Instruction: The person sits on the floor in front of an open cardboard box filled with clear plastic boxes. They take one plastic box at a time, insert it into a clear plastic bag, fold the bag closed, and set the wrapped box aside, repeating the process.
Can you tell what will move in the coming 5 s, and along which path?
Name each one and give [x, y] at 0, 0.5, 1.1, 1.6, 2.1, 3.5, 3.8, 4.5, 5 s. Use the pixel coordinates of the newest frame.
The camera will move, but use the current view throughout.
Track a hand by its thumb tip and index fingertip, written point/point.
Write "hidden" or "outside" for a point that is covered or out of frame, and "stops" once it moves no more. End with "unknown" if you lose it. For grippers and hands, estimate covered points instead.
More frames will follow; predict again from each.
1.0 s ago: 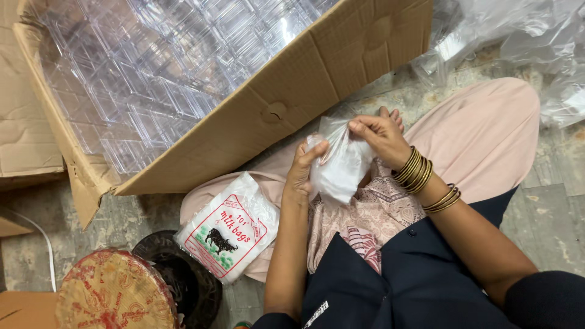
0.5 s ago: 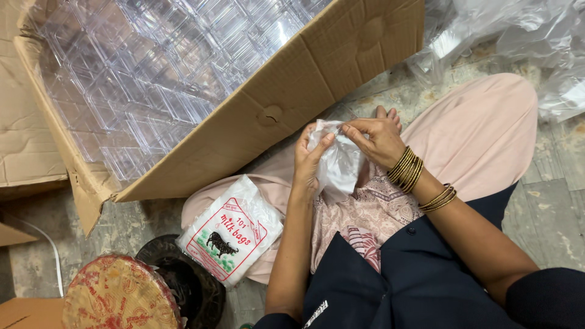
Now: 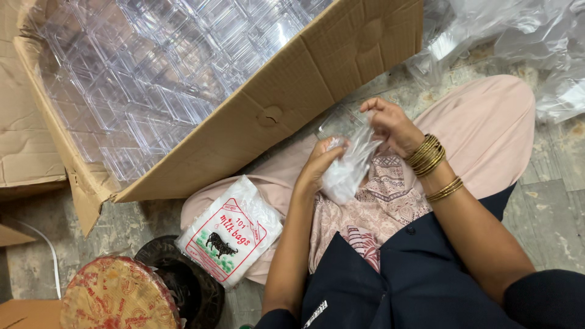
clear plastic bag: [347, 166] [330, 152] [326, 158] [334, 182] [318, 158] [296, 157] [303, 153] [315, 152] [321, 138]
clear plastic box: [340, 123] [339, 131] [331, 134] [332, 132] [327, 140] hidden hidden hidden hidden
left hand: [343, 149]/[347, 142] [324, 138]/[314, 125] [318, 133]/[317, 128] [321, 162]/[327, 154] [312, 133]/[313, 129] [290, 129]/[288, 133] [305, 130]/[301, 136] [316, 128]/[314, 132] [323, 131]/[323, 121]
right hand: [370, 120]/[364, 112] [361, 128]/[358, 119] [350, 123]/[338, 106] [359, 136]/[352, 130] [342, 129]/[330, 115] unknown

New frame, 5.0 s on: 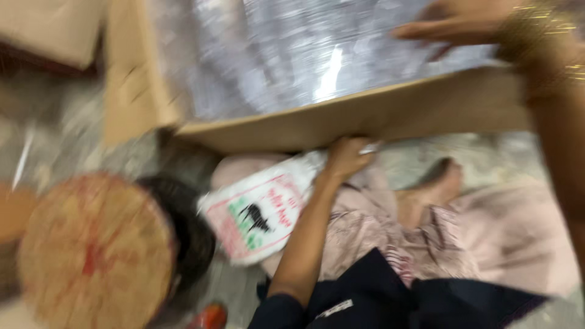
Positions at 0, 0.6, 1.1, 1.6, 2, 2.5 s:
clear plastic bag: [368, 155] [377, 150] [363, 154] [355, 158] [349, 163] [352, 166]
clear plastic box: hidden hidden [367, 44] [413, 23] [402, 164] [395, 165]
left hand: [376, 151]/[378, 140] [381, 148]/[386, 132] [375, 142]/[367, 145] [369, 143]/[365, 141] [360, 144]/[361, 139] [364, 146]/[363, 140]
right hand: [404, 42]/[415, 33] [388, 62]/[401, 45] [376, 66]/[389, 38] [402, 60]/[405, 25] [405, 175]/[403, 153] [414, 172]/[409, 142]

